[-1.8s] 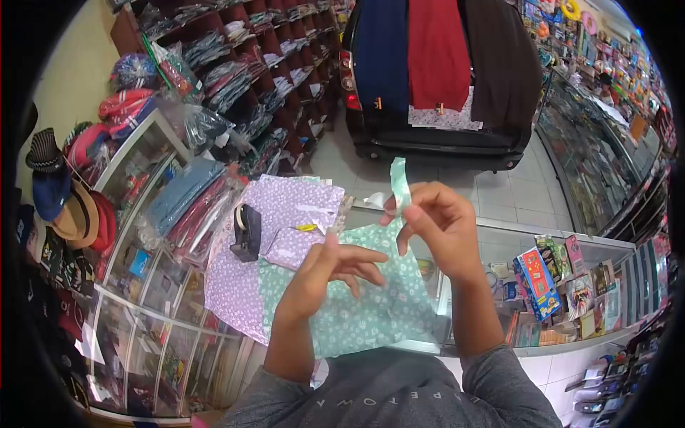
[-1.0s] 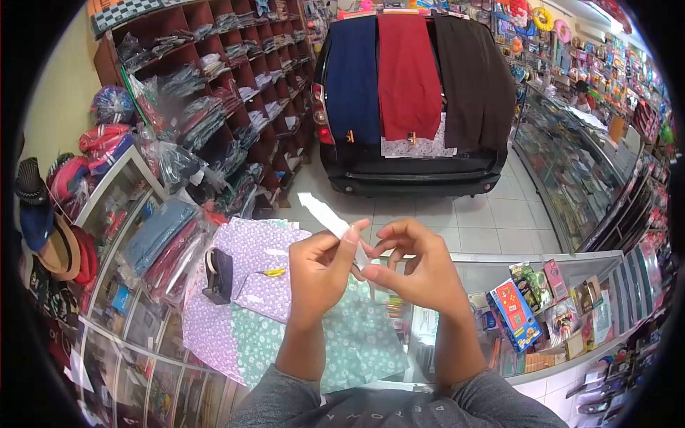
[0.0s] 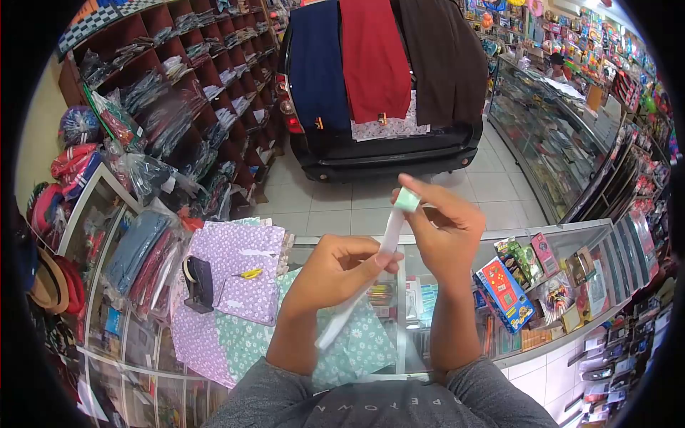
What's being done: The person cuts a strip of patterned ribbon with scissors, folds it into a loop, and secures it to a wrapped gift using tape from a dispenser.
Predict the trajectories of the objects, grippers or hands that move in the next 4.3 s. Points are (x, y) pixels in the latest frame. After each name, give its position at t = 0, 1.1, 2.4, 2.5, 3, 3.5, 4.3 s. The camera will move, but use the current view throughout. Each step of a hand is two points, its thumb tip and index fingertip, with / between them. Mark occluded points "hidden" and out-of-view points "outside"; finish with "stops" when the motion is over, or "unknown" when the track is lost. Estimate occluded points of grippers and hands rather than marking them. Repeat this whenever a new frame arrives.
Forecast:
green floral paper ribbon strip: (379, 262) (364, 225) (356, 249) (370, 228) (371, 247) (364, 239) (359, 227)
left hand: (387, 256)/(396, 255) (364, 243)/(353, 253) (368, 226)/(378, 229) (372, 229)/(382, 231) (376, 239)/(390, 242) (369, 227)/(380, 226) (368, 228)/(370, 211)
right hand: (407, 204)/(403, 183) (383, 212)/(385, 187) (367, 218)/(362, 220) (366, 219)/(361, 210) (394, 206)/(378, 199) (397, 195)/(394, 173) (375, 211)/(373, 207)

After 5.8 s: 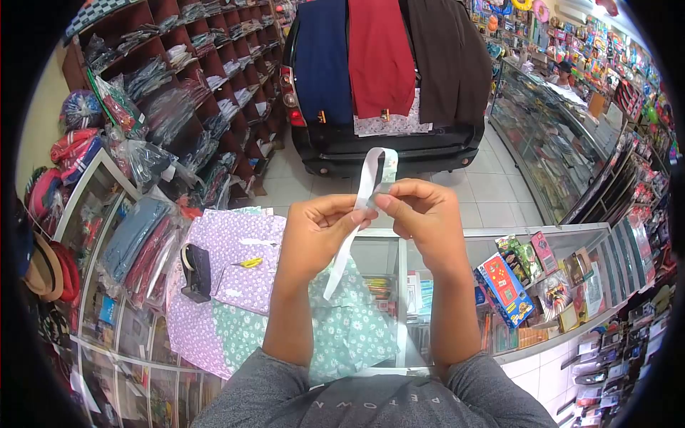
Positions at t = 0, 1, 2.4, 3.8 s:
green floral paper ribbon strip: (365, 203) (370, 191) (354, 191) (339, 199)
left hand: (362, 214)/(366, 199) (359, 201)/(356, 189) (358, 211)/(352, 187) (352, 214)/(351, 194)
right hand: (381, 200)/(381, 198) (378, 200)/(379, 187) (372, 211)/(370, 197) (375, 228)/(372, 213)

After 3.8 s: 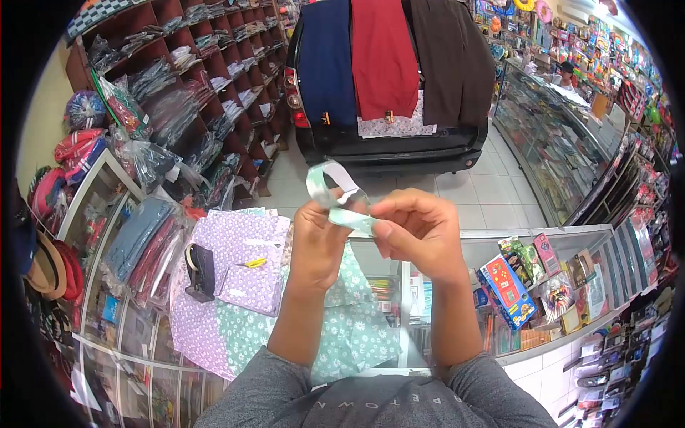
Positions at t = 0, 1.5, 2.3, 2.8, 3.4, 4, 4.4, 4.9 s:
green floral paper ribbon strip: (342, 200) (353, 188) (356, 203) (365, 193) (367, 224) (367, 231) (355, 199) (359, 200)
left hand: (356, 216)/(354, 195) (370, 210)/(365, 195) (367, 207)/(363, 194) (367, 208)/(360, 193) (373, 212)/(349, 172) (354, 220)/(369, 230) (355, 207)/(354, 206) (357, 210)/(356, 209)
right hand: (378, 229)/(375, 214) (383, 206)/(385, 207) (382, 209)/(384, 204) (384, 211)/(384, 204) (388, 218)/(386, 202) (386, 231)/(381, 218) (388, 214)/(388, 189) (370, 224)/(372, 213)

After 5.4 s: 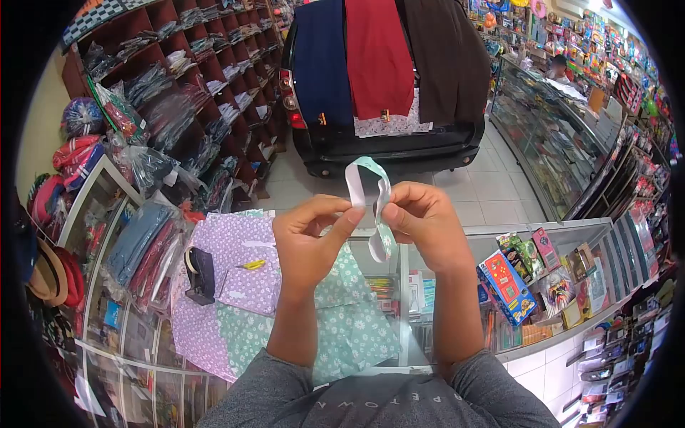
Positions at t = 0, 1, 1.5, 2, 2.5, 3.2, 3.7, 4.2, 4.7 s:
green floral paper ribbon strip: (377, 205) (367, 197) (368, 190) (350, 186) (346, 198) (343, 204) (352, 188) (379, 196) (390, 201)
left hand: (356, 216)/(351, 206) (363, 214)/(363, 205) (354, 203)/(357, 195) (358, 204)/(347, 185) (359, 215)/(349, 196) (352, 215)/(345, 205) (366, 210)/(359, 187) (351, 206)/(354, 185) (320, 189)/(322, 174)
right hand: (383, 211)/(382, 207) (374, 204)/(371, 197) (373, 205)/(372, 199) (371, 209)/(371, 199) (370, 214)/(373, 205) (369, 218)/(371, 209) (376, 207)/(377, 201) (381, 207)/(378, 203) (396, 194)/(383, 206)

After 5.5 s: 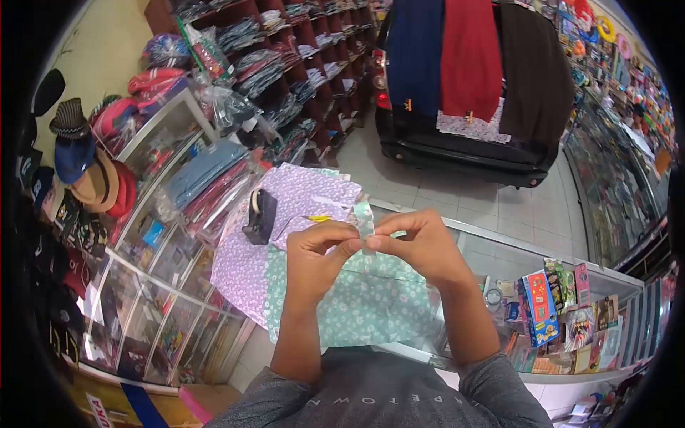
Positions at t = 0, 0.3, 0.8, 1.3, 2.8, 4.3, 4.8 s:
green floral paper ribbon strip: (366, 230) (327, 237) (266, 258) (232, 272) (223, 266) stops
left hand: (359, 242)/(355, 235) (323, 251)/(320, 246) (267, 267)/(268, 264) (234, 277)/(236, 279) (222, 269)/(224, 270) stops
right hand: (370, 243)/(368, 241) (326, 253)/(329, 248) (268, 267)/(270, 263) (232, 274)/(234, 271) (260, 219)/(260, 222) (249, 226)/(250, 227) (250, 230)/(256, 228)

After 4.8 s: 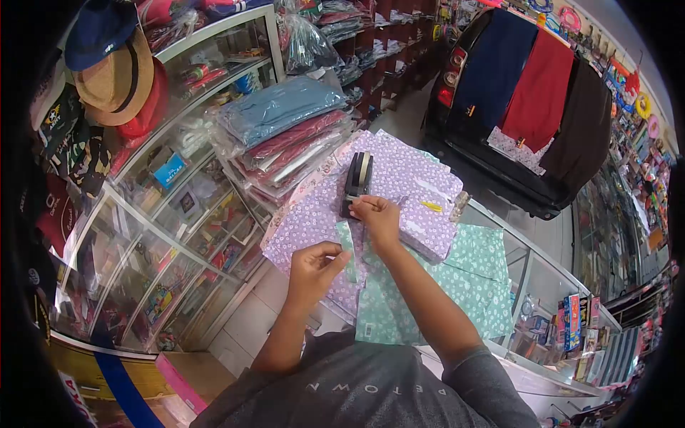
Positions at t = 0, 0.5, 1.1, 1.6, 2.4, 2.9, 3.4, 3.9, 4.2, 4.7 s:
green floral paper ribbon strip: (347, 249) (349, 253) (355, 254) (358, 253) (336, 242) (423, 233) (590, 244) (588, 247) (584, 236) (580, 234)
piece of clear adhesive tape: hidden hidden (352, 210) (352, 211) (347, 220) (452, 230) (585, 251) (588, 249) (583, 242) (580, 239)
left hand: (349, 255)/(347, 254) (349, 260)/(348, 260) (356, 260)/(354, 261) (359, 259)/(358, 259) (336, 243)/(336, 241) (426, 239)/(421, 236) (588, 257)/(586, 248) (587, 257)/(588, 249) (581, 248)/(580, 241) (575, 243)/(575, 236)
right hand: (356, 201)/(358, 199) (353, 206)/(354, 204) (356, 208)/(352, 209) (353, 210)/(352, 210) (350, 222)/(349, 220) (467, 232)/(457, 227) (589, 259)/(587, 251) (589, 253)/(588, 246) (587, 249)/(584, 243) (584, 245)/(583, 239)

